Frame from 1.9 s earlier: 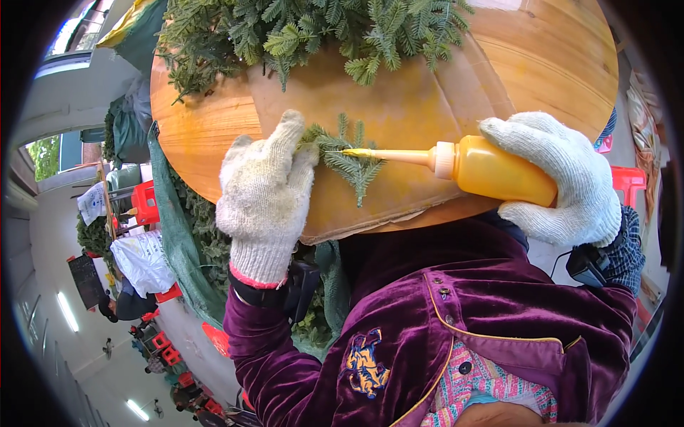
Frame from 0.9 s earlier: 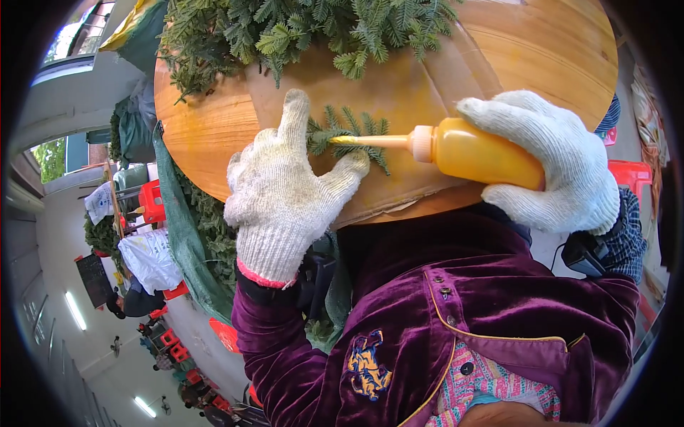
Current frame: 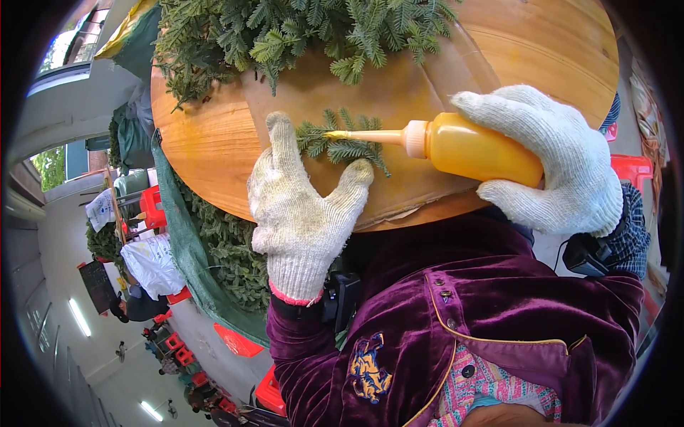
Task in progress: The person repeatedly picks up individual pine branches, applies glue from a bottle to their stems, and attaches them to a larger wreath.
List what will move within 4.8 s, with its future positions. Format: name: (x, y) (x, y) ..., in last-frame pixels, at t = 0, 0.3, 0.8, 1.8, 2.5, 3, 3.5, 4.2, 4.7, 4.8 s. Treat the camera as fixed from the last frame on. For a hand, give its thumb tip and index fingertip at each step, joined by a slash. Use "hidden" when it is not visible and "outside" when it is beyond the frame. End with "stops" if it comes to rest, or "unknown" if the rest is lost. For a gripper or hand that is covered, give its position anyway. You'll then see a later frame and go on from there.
yellow glue squeeze bottle: (462, 146) (444, 144) (444, 141) (464, 148) (481, 167) (490, 175) (497, 184) (503, 185) (508, 198) (507, 202)
small pine sprig: (339, 141) (337, 141) (337, 141) (347, 134) (349, 134) (348, 135) (347, 136) (351, 141) stops
left hand: (358, 172)/(272, 124) (357, 172)/(268, 124) (369, 174)/(264, 121) (378, 164)/(287, 110) (380, 165)/(294, 113) (375, 167)/(293, 113) (375, 167)/(290, 113) (374, 171)/(325, 115) (388, 183)/(318, 113) (389, 186)/(316, 115)
right hand: (500, 187)/(466, 102) (492, 177)/(447, 104) (491, 169)/(446, 102) (523, 178)/(461, 113) (531, 204)/(488, 133) (536, 218)/(500, 142) (544, 231)/(509, 154) (545, 228)/(514, 149) (543, 239)/(521, 166) (542, 244)/(521, 169)

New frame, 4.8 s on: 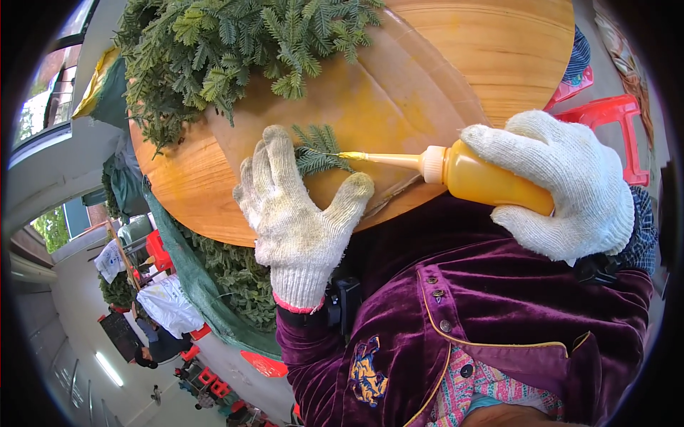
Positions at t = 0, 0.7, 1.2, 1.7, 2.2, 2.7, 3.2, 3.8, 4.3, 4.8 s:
yellow glue squeeze bottle: (476, 175) (483, 194) (482, 189) (484, 188) (490, 201) (510, 150) (478, 54) (469, 60) (472, 60) (472, 109)
small pine sprig: hidden hidden hidden hidden hidden hidden hidden hidden (195, 130) (311, 164)
left hand: (360, 186)/(275, 136) (347, 186)/(274, 134) (348, 168)/(281, 135) (350, 169)/(284, 137) (351, 172)/(284, 136) (308, 182)/(270, 155) (233, 287)/(207, 288) (211, 94)/(193, 86) (162, 183)/(158, 165) (260, 183)/(252, 164)
right hand: (526, 209)/(480, 138) (523, 237)/(496, 161) (527, 231)/(498, 154) (527, 228)/(497, 151) (531, 237)/(498, 166) (533, 216)/(518, 102) (524, 96)/(468, 20) (502, 110)/(463, 43) (498, 105)/(463, 36) (503, 173)/(467, 53)

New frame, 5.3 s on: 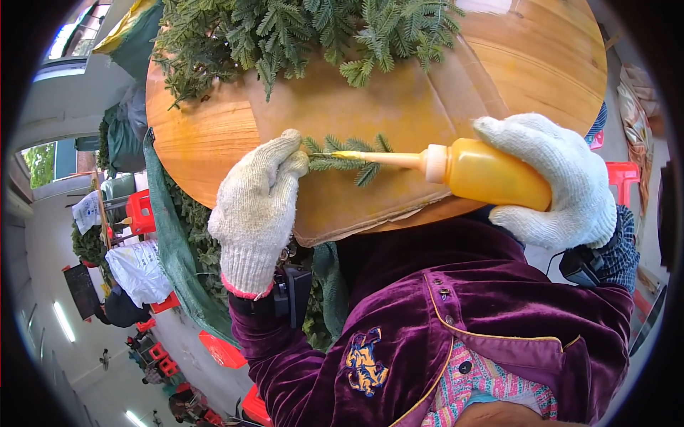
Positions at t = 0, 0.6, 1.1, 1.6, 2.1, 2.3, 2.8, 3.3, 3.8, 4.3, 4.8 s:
yellow glue squeeze bottle: (479, 171) (466, 176) (458, 182) (453, 185) (459, 167) (469, 165) (491, 161) (506, 163) (514, 177) (507, 177) (518, 186)
left hand: (293, 163)/(285, 139) (300, 173)/(254, 134) (353, 187)/(291, 141) (357, 205)/(331, 165) (360, 207)/(338, 169) (360, 209)/(340, 169) (360, 210)/(339, 167) (355, 212)/(337, 171) (352, 210)/(332, 170) (351, 206)/(332, 173) (347, 207)/(329, 174)
right hand: (504, 214)/(486, 125) (494, 217)/(471, 139) (495, 223)/(463, 148) (496, 226)/(456, 154) (510, 199)/(457, 125) (513, 193)/(461, 121) (534, 188)/(484, 120) (552, 191)/(508, 120) (553, 213)/(518, 141) (542, 213)/(513, 141) (547, 220)/(522, 152)

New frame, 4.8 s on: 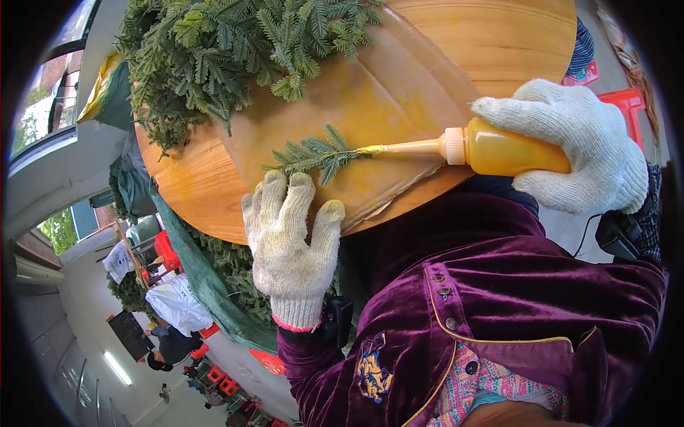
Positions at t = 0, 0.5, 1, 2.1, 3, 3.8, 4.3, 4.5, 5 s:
yellow glue squeeze bottle: (497, 148) (509, 149) (502, 145) (477, 46) (475, 42) (471, 37) (464, 42) (461, 38) (468, 51)
small pine sprig: (316, 157) (318, 153) (318, 149) (230, 233) hidden hidden hidden hidden hidden
small pine sprig: hidden hidden hidden hidden hidden (232, 162) (276, 134) (289, 134) (307, 167)
left hand: (331, 210)/(303, 184) (333, 201)/(306, 179) (336, 201)/(306, 177) (244, 236)/(221, 226) (188, 84)/(178, 88) (216, 192)/(228, 175) (255, 185)/(215, 153) (289, 160)/(258, 120) (317, 191)/(250, 162)
right hand: (542, 178)/(489, 109) (546, 179)/(502, 110) (537, 175)/(494, 103) (515, 78)/(465, 18) (501, 94)/(466, 15) (502, 79)/(463, 14) (493, 80)/(460, 1) (493, 80)/(458, 11) (513, 91)/(461, 11)

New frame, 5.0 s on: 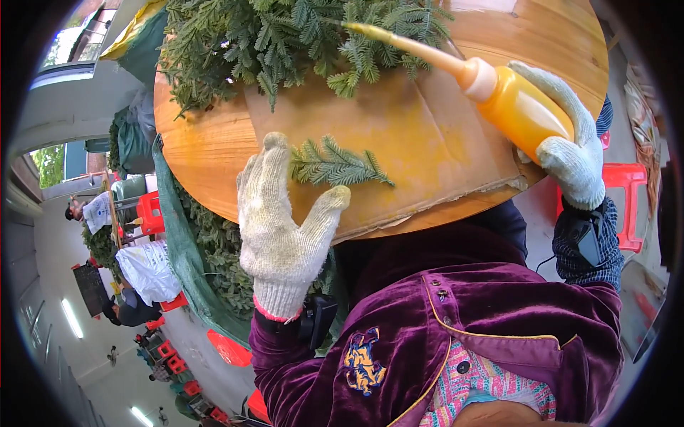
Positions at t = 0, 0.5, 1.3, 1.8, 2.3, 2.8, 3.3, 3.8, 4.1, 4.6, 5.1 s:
yellow glue squeeze bottle: (513, 105) (462, 185) (446, 167) (450, 163) (468, 169) (490, 179) (509, 192) (524, 200) (552, 156) (526, 67) (502, 85)
small pine sprig: (337, 167) (338, 155) (340, 151) (344, 151) (348, 150) (350, 148) (349, 149) (349, 148) (347, 151) hidden hidden
left hand: (336, 192)/(281, 146) (348, 185)/(284, 142) (351, 175)/(283, 130) (354, 174)/(285, 129) (353, 172)/(297, 128) (351, 172)/(295, 129) (350, 173)/(295, 130) (344, 171)/(299, 130) (317, 163)/(307, 126) (220, 258)/(204, 241) (277, 114)/(245, 79)
right hand: (546, 151)/(513, 66) (485, 234)/(475, 143) (480, 201)/(449, 131) (499, 189)/(445, 129) (515, 201)/(474, 132) (529, 214)/(501, 143) (538, 229)/(520, 156) (545, 238)/(538, 164) (566, 202)/(546, 114) (567, 101)/(494, 61) (548, 122)/(486, 71)

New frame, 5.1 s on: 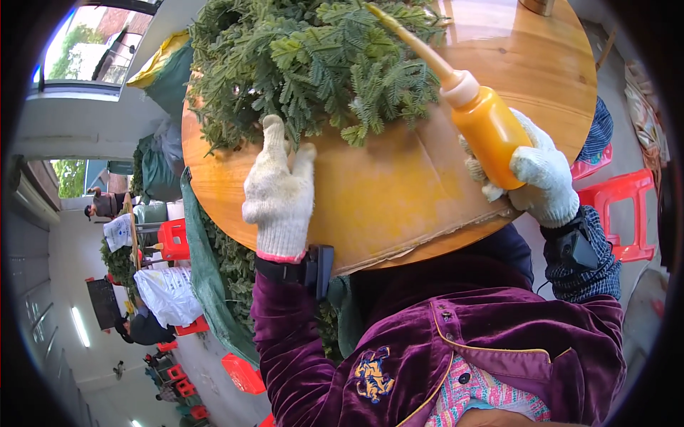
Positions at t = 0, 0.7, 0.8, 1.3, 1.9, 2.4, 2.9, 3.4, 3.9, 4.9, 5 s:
yellow glue squeeze bottle: (485, 126) (485, 135) (481, 132) (470, 128) (474, 209) (435, 217) (430, 216) (431, 216) (415, 212) (451, 229) (451, 231)
small pine sprig: hidden (250, 213) (272, 212) (335, 205) (347, 203) (345, 200) (345, 197) stops
left hand: (298, 159)/(270, 127) (241, 237)/(220, 218) (260, 242)/(236, 219) (366, 247)/(353, 213) (368, 231)/(295, 187) (375, 226)/(292, 186) (373, 223)/(285, 180) (373, 220)/(292, 177) (373, 217)/(296, 180) (374, 221)/(298, 177) (375, 224)/(300, 177)
right hand: (520, 155)/(475, 112) (515, 156)/(473, 115) (510, 152)/(470, 113) (498, 152)/(465, 112) (486, 249)/(480, 168) (457, 252)/(441, 188) (455, 242)/(433, 187) (459, 244)/(436, 189) (451, 234)/(408, 182) (477, 258)/(444, 193) (472, 254)/(442, 185)

